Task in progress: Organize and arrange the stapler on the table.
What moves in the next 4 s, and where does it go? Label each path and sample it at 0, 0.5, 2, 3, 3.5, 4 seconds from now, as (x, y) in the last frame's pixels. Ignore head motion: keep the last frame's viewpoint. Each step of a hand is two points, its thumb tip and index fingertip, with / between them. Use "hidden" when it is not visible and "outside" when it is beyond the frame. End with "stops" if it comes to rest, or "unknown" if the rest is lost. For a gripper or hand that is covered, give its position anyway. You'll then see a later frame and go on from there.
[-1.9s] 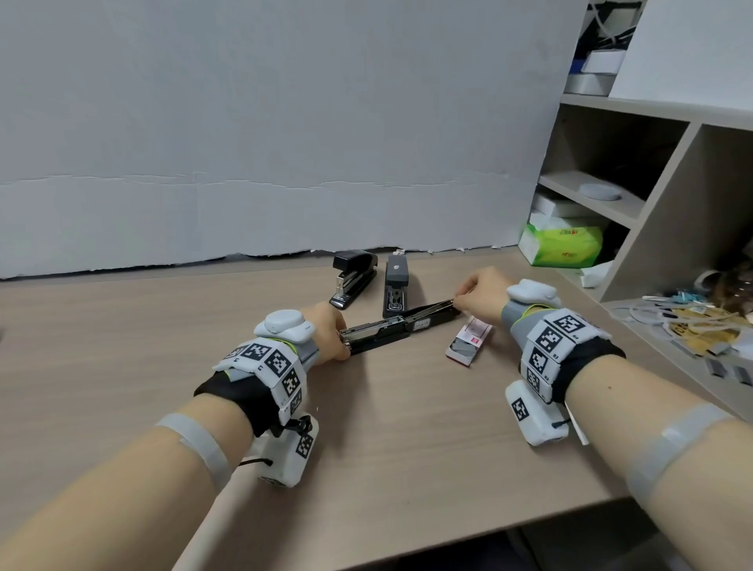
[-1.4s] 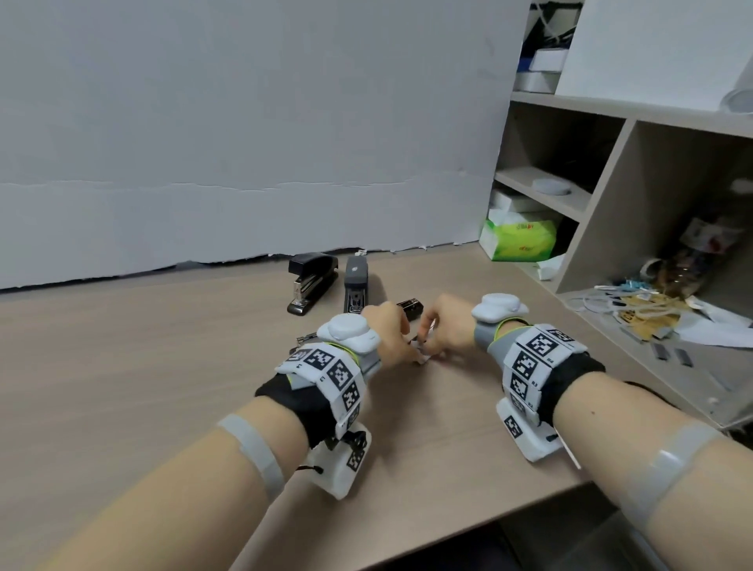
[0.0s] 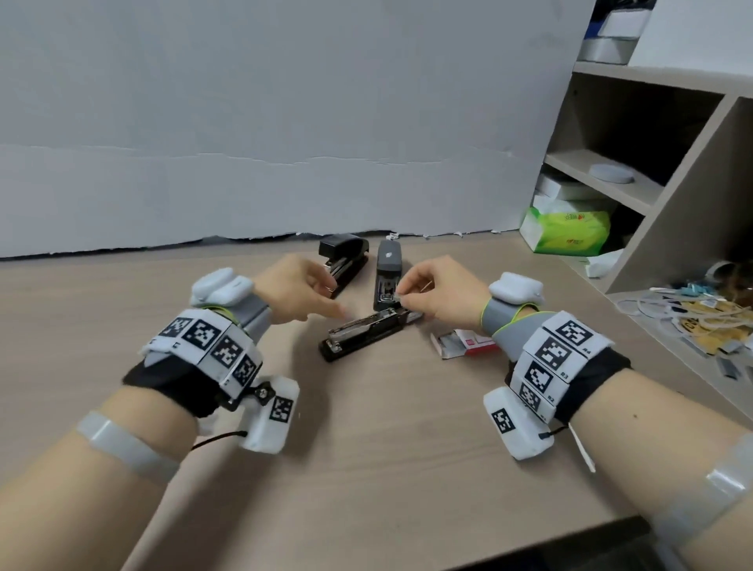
black stapler with a white label: (374, 330) (355, 337) (363, 341) (391, 334) stops
red and white staple box: (465, 344) (465, 344) (465, 344) (465, 344) (465, 344) (453, 366)
short strip of staples: (398, 295) (350, 323) (328, 325) hidden hidden hidden
left hand: (352, 310)/(339, 292) (349, 361)/(343, 330) (327, 353)/(325, 330) (341, 355)/(342, 331) stops
right hand: (401, 301)/(399, 297) (349, 325)/(349, 322) (332, 325)/(330, 317) (452, 351)/(463, 347) (457, 347)/(465, 342) (450, 349)/(455, 354)

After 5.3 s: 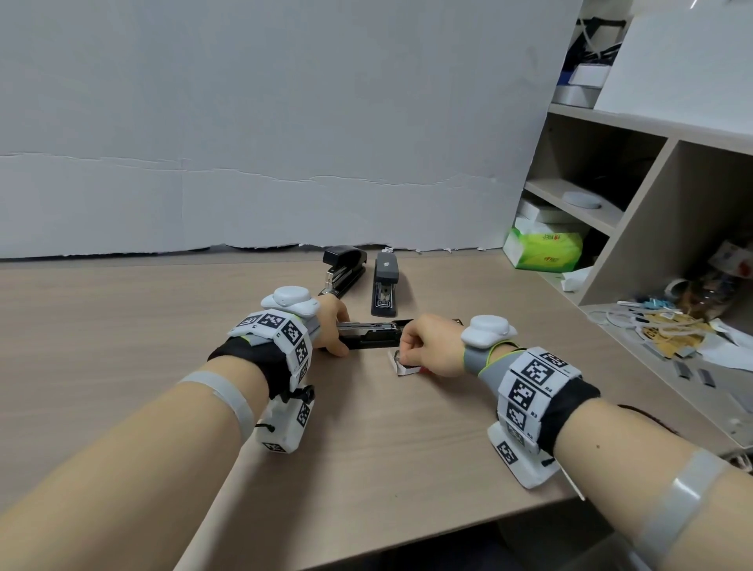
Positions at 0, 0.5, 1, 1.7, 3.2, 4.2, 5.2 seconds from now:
left hand: (346, 353)/(343, 331) (346, 354)/(343, 331) (346, 352)/(343, 330) (346, 353)/(342, 330) (329, 349)/(338, 331) stops
right hand: (404, 359)/(408, 363) (391, 355)/(394, 360) (392, 368)/(393, 364) (379, 363)/(391, 364) (372, 332)/(371, 324) (374, 330)/(375, 322) (399, 315)/(373, 326)

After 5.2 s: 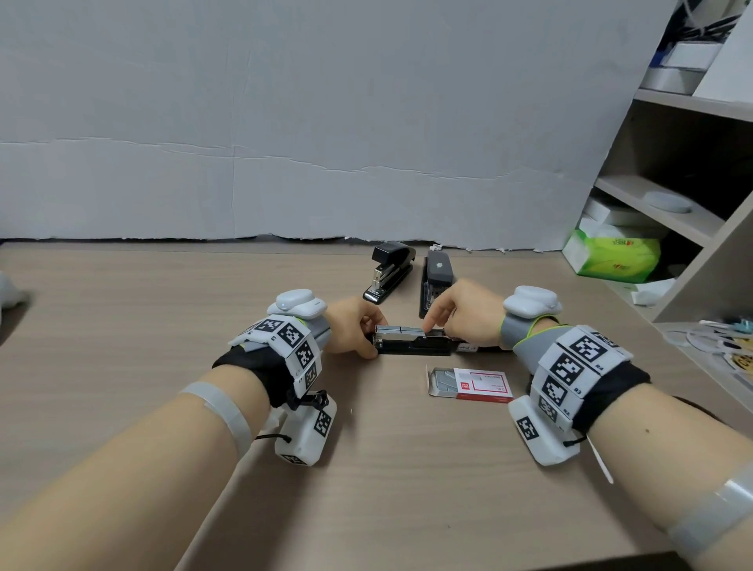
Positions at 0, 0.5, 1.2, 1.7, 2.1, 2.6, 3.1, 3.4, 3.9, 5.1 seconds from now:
black stapler with a white label: (418, 344) (417, 344) (447, 341) (447, 343) (431, 339) (405, 342) (403, 343) (407, 339) (478, 336) (447, 286)
black stapler: (389, 271) (389, 271) (389, 271) (389, 271) (389, 271) (389, 271) (389, 271) (389, 271) (389, 271) (406, 278)
left hand: (375, 352)/(385, 332) (375, 352)/(386, 333) (373, 352)/(385, 334) (376, 351)/(384, 327) (376, 352)/(384, 331) (378, 355)/(382, 308) (379, 356)/(383, 323) (391, 341)/(391, 321) (484, 343)/(444, 335) (409, 257)/(405, 274)
right hand: (453, 322)/(423, 332) (462, 323)/(417, 334) (515, 354)/(508, 344) (515, 338)/(515, 327) (455, 306)/(461, 293) (383, 340)/(383, 320) (382, 346)/(382, 326) (390, 347)/(385, 324) (492, 333)/(498, 320) (449, 280)/(446, 280)

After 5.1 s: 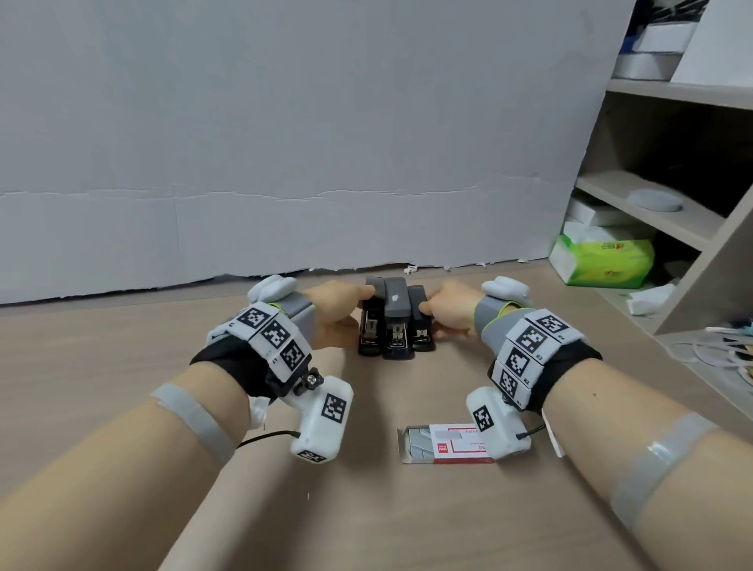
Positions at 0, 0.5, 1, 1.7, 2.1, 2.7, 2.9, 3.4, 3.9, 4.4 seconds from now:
black stapler with a white label: (420, 319) (391, 307) (353, 294) stops
black stapler: (372, 317) (345, 307) (308, 296) (306, 288) stops
gray stapler: (397, 318) (369, 309) (331, 295) stops
red and white staple box: (448, 444) (448, 444) (448, 444) (448, 444) (449, 439) (408, 348) (397, 347) (379, 356) (378, 349) (381, 341)
left hand: (372, 293)/(371, 312) (347, 281)/(344, 298) (304, 271)/(305, 287) (437, 432)/(418, 402) (419, 463)/(420, 426) (375, 335)/(382, 337) (369, 341)/(374, 336) (362, 354)/(363, 350) (364, 348)/(371, 347) (357, 335)/(363, 337)
right hand: (422, 310)/(421, 309) (397, 301)/(392, 299) (355, 288)/(350, 288) (448, 383)/(456, 377) (462, 471)/(456, 424) (409, 373)/(411, 348) (395, 369)/(398, 348) (376, 376)/(373, 352) (368, 370)/(370, 356) (377, 363)/(395, 363)

